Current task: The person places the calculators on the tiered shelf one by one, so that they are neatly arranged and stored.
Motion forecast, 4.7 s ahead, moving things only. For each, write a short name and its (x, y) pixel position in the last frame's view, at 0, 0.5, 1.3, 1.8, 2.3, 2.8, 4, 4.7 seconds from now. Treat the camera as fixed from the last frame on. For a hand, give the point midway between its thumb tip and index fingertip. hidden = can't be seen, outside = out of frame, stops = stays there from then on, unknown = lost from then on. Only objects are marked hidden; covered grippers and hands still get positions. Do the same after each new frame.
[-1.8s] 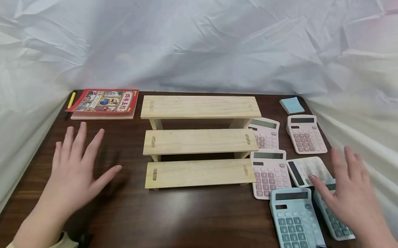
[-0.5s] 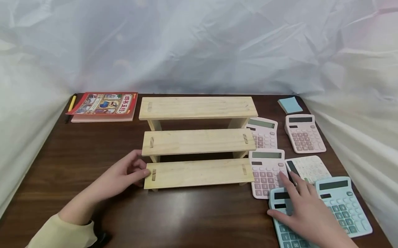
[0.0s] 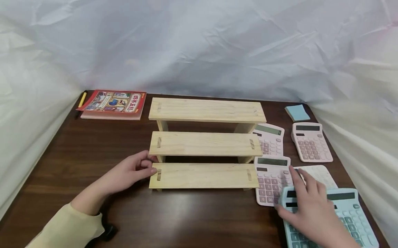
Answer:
light blue calculator: (305, 220) (298, 179) (253, 133) (235, 121) (234, 118) (233, 114) (198, 105) (192, 103)
right hand: (284, 187) (284, 150) (243, 102) (226, 93) (225, 107) (228, 125) (209, 123) (202, 121)

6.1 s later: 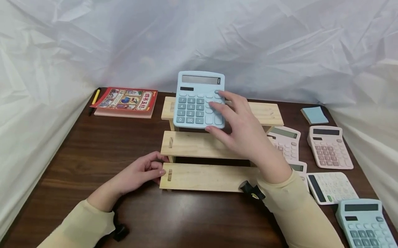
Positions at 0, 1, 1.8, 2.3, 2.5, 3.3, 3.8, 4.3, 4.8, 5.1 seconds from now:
right hand: (210, 116) (212, 120) (250, 131) (270, 143) (276, 150) (336, 176) (351, 196) (361, 207) (361, 210) (357, 209)

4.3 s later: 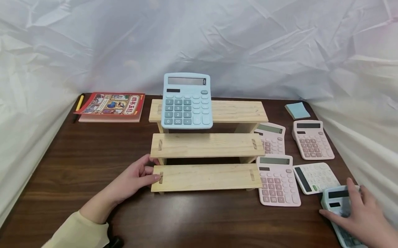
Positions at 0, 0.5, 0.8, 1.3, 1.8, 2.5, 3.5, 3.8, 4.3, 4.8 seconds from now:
light blue calculator: (348, 218) (348, 218) (346, 218) (338, 205) (317, 183) (298, 151) (271, 122) (263, 117) (251, 116) (245, 109)
right hand: (342, 194) (343, 197) (339, 196) (334, 187) (313, 169) (295, 142) (268, 119) (257, 116) (248, 126) (253, 128)

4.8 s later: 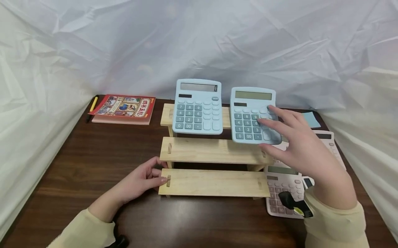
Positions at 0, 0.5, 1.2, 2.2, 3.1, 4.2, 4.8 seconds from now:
light blue calculator: (255, 116) (248, 109) stops
pink calculator: (286, 192) (286, 192) (286, 192) (286, 192) (288, 192) (296, 190) (275, 182)
right hand: (263, 135) (258, 129) (274, 134) (278, 180) (276, 181) (290, 178) (266, 175)

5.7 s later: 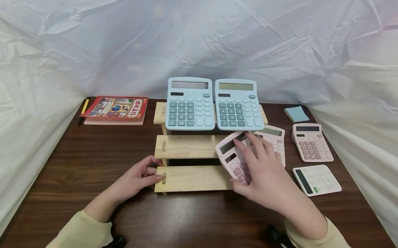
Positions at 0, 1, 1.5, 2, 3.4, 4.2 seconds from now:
pink calculator: (244, 162) (219, 156) (208, 149) (200, 146) (188, 140) (188, 140)
right hand: (236, 162) (227, 168) (215, 166) (206, 161) (196, 158) (249, 171)

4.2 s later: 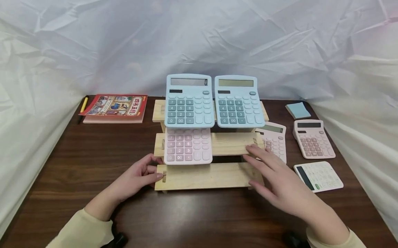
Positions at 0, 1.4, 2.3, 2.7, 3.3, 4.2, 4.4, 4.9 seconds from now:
white calculator: (318, 177) (317, 177) (316, 178) (315, 179) (303, 170) (258, 154) (252, 152) (249, 150)
right hand: (249, 170) (313, 180) (308, 179) (313, 181) (305, 172) (262, 158) (255, 156) (249, 153)

